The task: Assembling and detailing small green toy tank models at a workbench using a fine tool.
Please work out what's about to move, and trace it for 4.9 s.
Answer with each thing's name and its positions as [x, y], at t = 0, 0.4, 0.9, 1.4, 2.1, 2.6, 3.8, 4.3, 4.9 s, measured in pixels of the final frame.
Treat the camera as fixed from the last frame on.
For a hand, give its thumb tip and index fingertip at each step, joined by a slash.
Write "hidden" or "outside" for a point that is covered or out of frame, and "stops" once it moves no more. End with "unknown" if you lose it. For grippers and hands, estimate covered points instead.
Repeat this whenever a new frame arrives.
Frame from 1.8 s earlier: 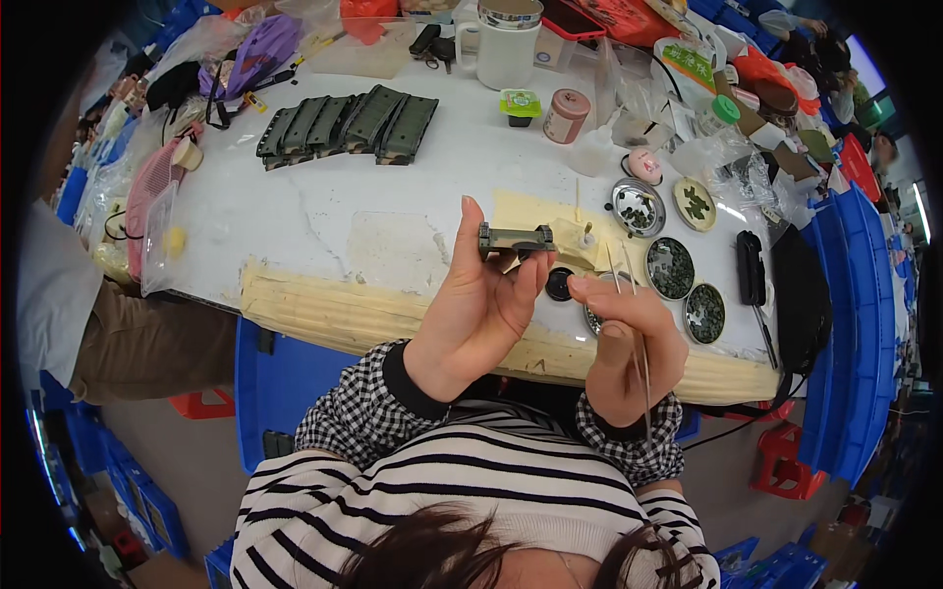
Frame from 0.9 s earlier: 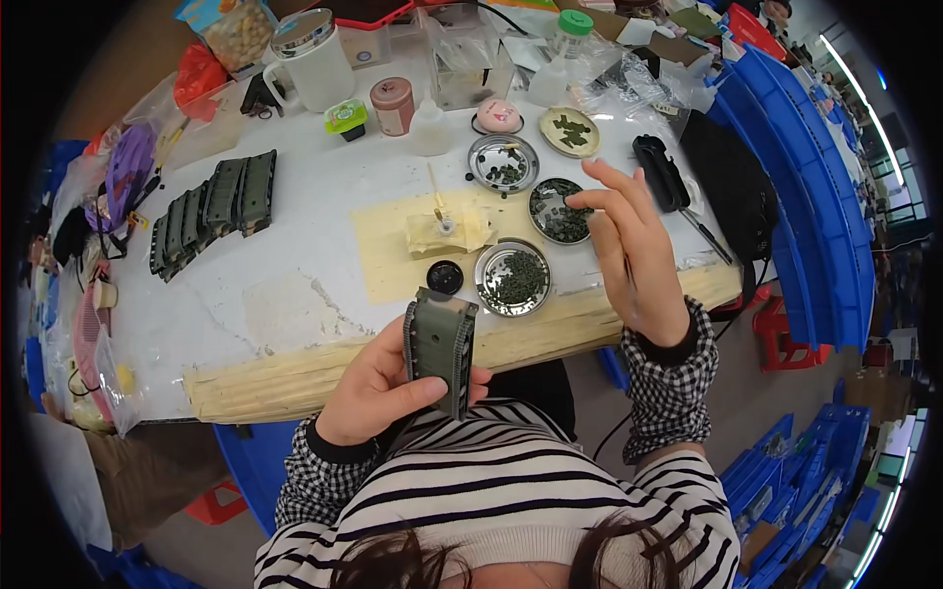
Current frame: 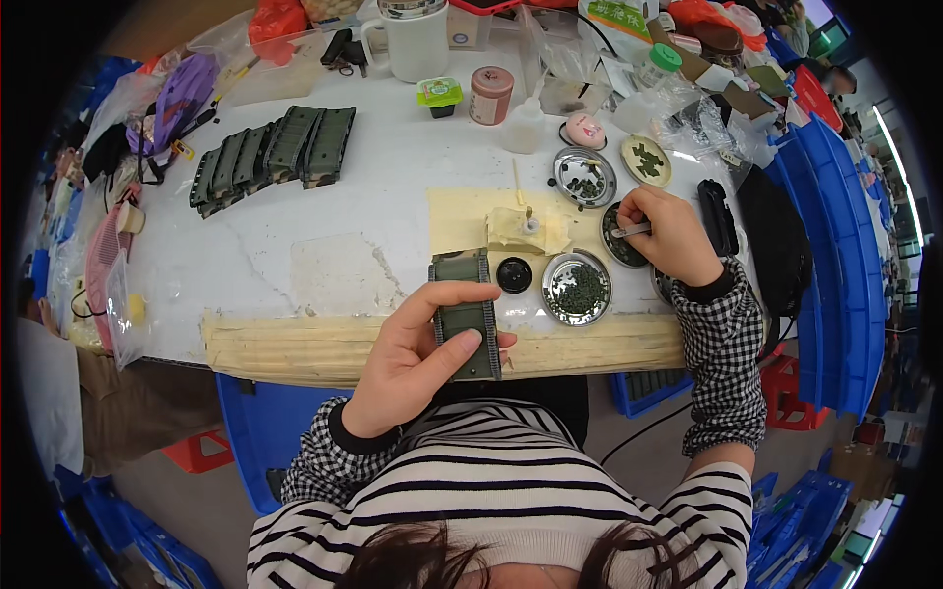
green camouflage toy tank hull: [464, 312] [488, 307] [476, 303] [476, 309] [493, 305] [486, 310] [473, 322] [474, 322] [467, 319]
metal tweezers: [631, 230] [650, 332] [583, 339] [533, 412] [564, 341] [545, 368] [684, 278] [712, 305] [552, 360]
left hand: [474, 338]/[485, 286] [502, 332]/[511, 325] [479, 309]/[498, 307] [472, 303]/[482, 329] [491, 327]/[460, 237] [489, 328]/[462, 243] [483, 328]/[453, 248] [485, 328]/[498, 299] [452, 291]/[483, 288]
right hand: [630, 228]/[631, 218] [602, 299]/[602, 282] [504, 322]/[499, 300] [528, 341]/[500, 316] [541, 274]/[542, 256] [533, 294]/[522, 266] [674, 279]/[681, 270] [673, 278]/[680, 275] [485, 308]/[463, 292]

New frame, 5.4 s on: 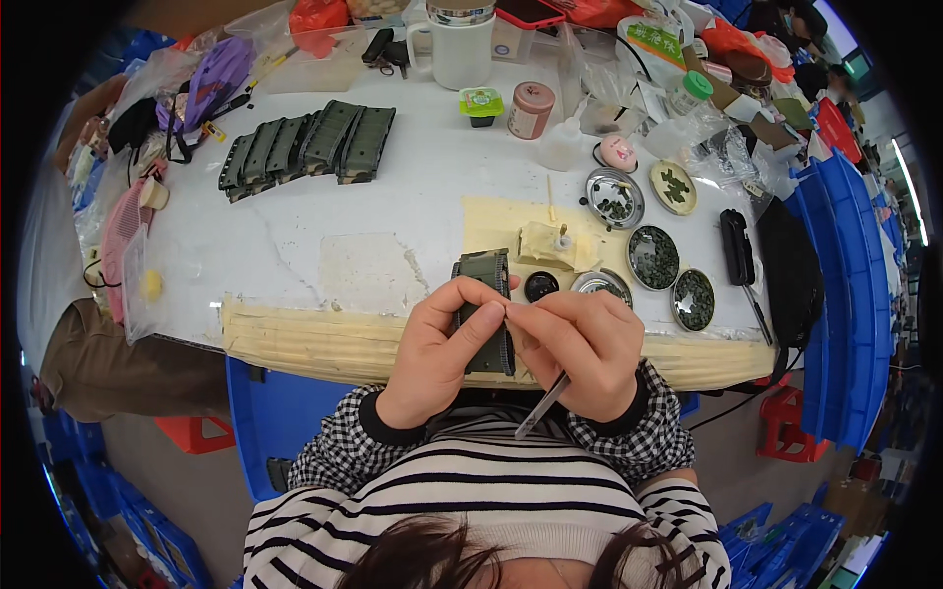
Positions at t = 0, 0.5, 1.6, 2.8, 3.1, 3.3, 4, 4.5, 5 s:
green camouflage toy tank hull: [485, 311] [497, 315] [507, 321] [481, 325] [490, 339] [492, 342] [492, 342] [492, 309] [496, 326]
metal tweezers: [545, 402] [560, 386] [563, 388] [590, 264] [646, 314] [642, 304] [658, 289] [665, 322] [630, 315]
thin glue applicator needle: [563, 231] [563, 231] [563, 231] [566, 229] [560, 270] [553, 272] [581, 250] [592, 248] [553, 276]
left hand: [491, 308]/[501, 306] [507, 331]/[479, 242] [503, 343]/[501, 254] [464, 290]/[501, 268] [473, 297]/[525, 279] [472, 299]/[526, 284] [477, 300]/[525, 283] [496, 322]/[496, 256] [517, 341]/[511, 259]
right hand: [527, 328]/[522, 304] [529, 314]/[533, 293] [533, 318]/[530, 291] [580, 233]/[581, 220] [577, 258]/[570, 244] [580, 257]/[565, 253] [598, 243]/[593, 238] [609, 247]/[613, 235] [567, 267]/[562, 261]

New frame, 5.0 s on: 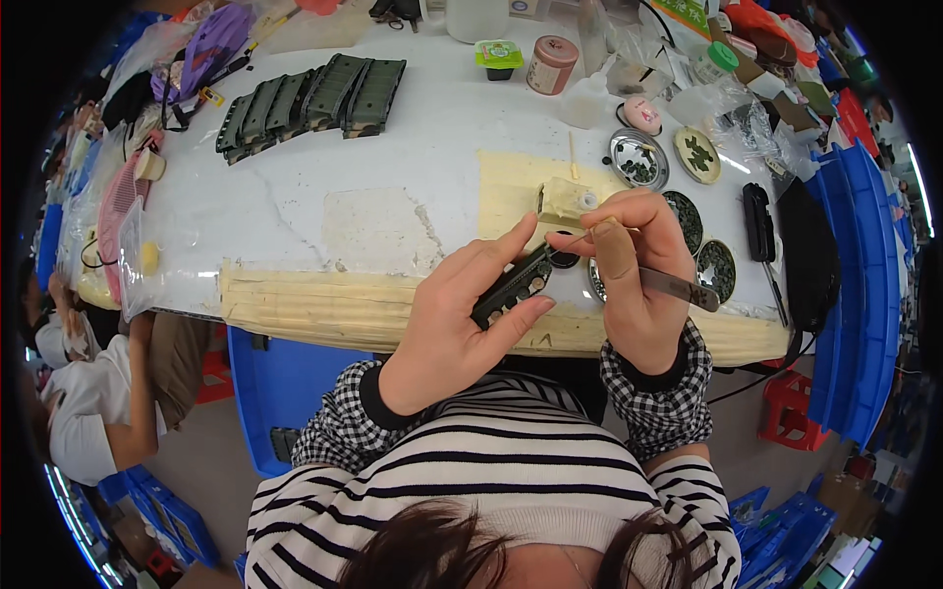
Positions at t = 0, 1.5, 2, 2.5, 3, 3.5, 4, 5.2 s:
green camouflage toy tank hull: [514, 289] [517, 270] [528, 277] [505, 266] [413, 244] [353, 225] [340, 201] [338, 208]
metal tweezers: [663, 283] [606, 336] [633, 337] [671, 521] [653, 517] [697, 530] [716, 404] [754, 372]
thin glue applicator needle: [582, 236] [601, 196] stops
left hand: [537, 306]/[532, 216] [495, 279]/[522, 244] [516, 296]/[534, 252] [483, 266]/[510, 228] [418, 236]/[426, 206] [385, 227]/[358, 191] [357, 206]/[321, 173] [356, 196]/[295, 158]
right hand: [598, 227]/[591, 221] [567, 261]/[566, 231] [569, 274]/[575, 231] [549, 553]/[533, 507] [562, 581]/[557, 543] [609, 583]/[582, 545] [629, 428]/[631, 408] [730, 356]/[696, 349]

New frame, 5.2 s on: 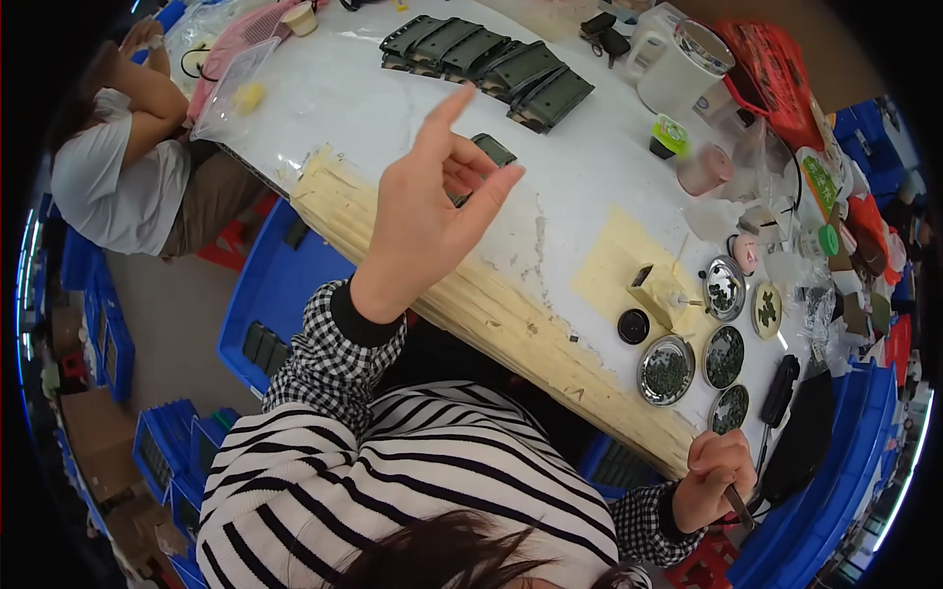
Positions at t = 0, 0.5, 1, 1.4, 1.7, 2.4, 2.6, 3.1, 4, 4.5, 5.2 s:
green camouflage toy tank hull: [553, 100] [553, 100] [553, 100] [553, 100] [553, 100] [575, 90] [579, 91] [601, 98] [525, 259] [551, 283] [586, 330]
metal tweezers: [735, 501] [736, 492] [732, 491] [728, 491] [730, 484] [717, 481] [715, 480] [723, 485] [709, 412] [701, 393] [636, 428]
left hand: [514, 174]/[480, 103] [416, 89]/[331, 69] [423, 100]/[341, 71] [513, 153]/[465, 84] [591, 270]/[606, 243] [570, 109]/[562, 89] [577, 99]/[563, 86] [595, 113]/[577, 104] [532, 239]/[546, 205] [571, 277]/[573, 228] [606, 321]/[589, 343]
right hand: [728, 478]/[696, 462] [729, 465]/[698, 456] [722, 465]/[694, 456] [713, 454]/[687, 455] [710, 441]/[704, 439] [702, 433]/[698, 438] [699, 430]/[695, 435] [731, 449]/[698, 438] [685, 386]/[690, 373] [680, 365]/[682, 362] [588, 406]/[616, 362]

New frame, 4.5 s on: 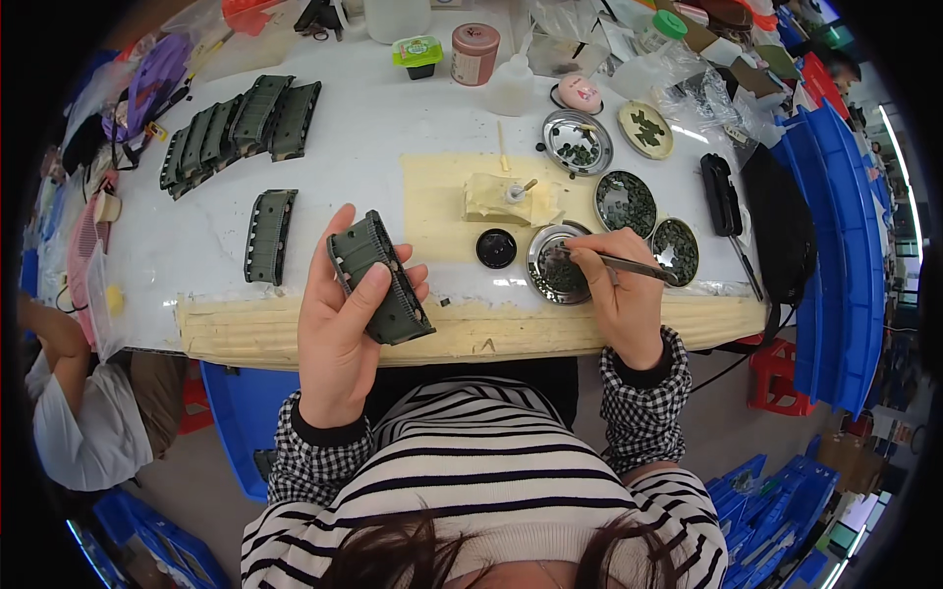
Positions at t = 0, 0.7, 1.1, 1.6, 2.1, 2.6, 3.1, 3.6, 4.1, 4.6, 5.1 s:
green camouflage toy tank hull: [379, 280] [436, 298] [440, 305] [452, 309] [450, 307] [450, 308] [449, 309] [436, 301] [380, 282] [377, 279] [398, 275]
metal tweezers: [619, 264] [535, 364] [539, 351] [525, 365] [530, 362] [541, 354] [541, 346] [581, 314] [569, 275] [567, 274] [555, 321]
left hand: [378, 267]/[368, 216] [441, 278]/[449, 306] [422, 265]/[446, 291] [423, 261]/[463, 282] [422, 260]/[460, 284] [426, 264]/[460, 285] [426, 265]/[460, 290] [421, 270]/[446, 239] [384, 278]/[387, 233] [366, 268]/[375, 226] [382, 263]/[398, 228]
right hand: [575, 253]/[577, 247] [477, 369]/[464, 316] [475, 370]/[462, 310] [470, 370]/[458, 310] [473, 349]/[455, 306] [500, 330]/[461, 307] [484, 345]/[461, 299] [535, 296]/[509, 280] [522, 260]/[516, 252] [527, 257]/[519, 252] [522, 308]/[490, 289]

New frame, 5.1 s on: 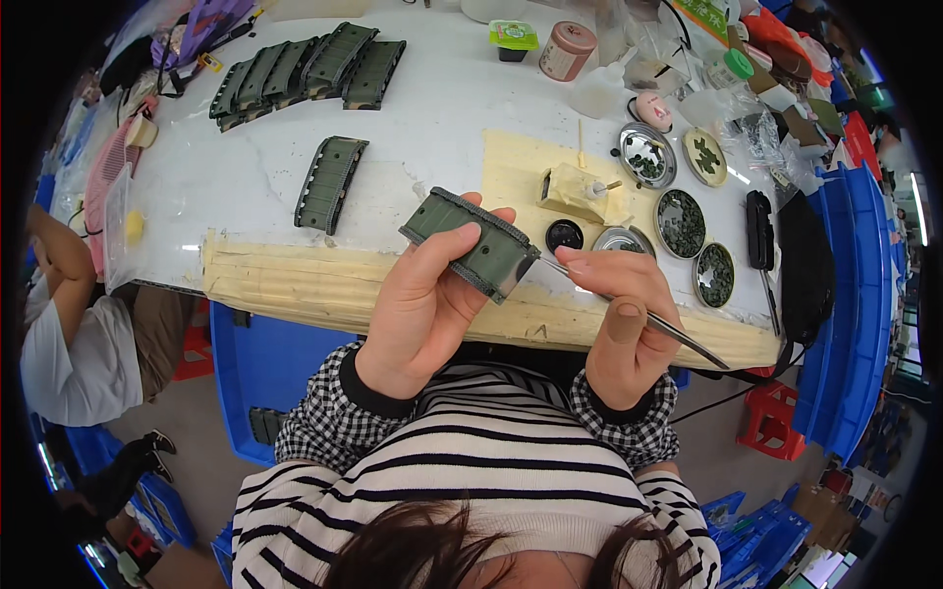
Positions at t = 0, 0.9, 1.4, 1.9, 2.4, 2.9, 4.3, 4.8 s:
green camouflage toy tank hull: [470, 244] [473, 242] [471, 243] [468, 245] [474, 247] hidden [485, 256] [493, 255]
metal tweezers: [637, 312] [634, 313] [619, 324] [616, 335] [622, 340] [623, 341] [630, 363] [638, 357]
right hand: [609, 294]/[578, 272] [591, 291]/[567, 267] [570, 297]/[559, 275] [565, 306]/[556, 281] [561, 332]/[560, 286] [559, 333]/[561, 289] [567, 358]/[562, 313] [565, 366]/[568, 309]

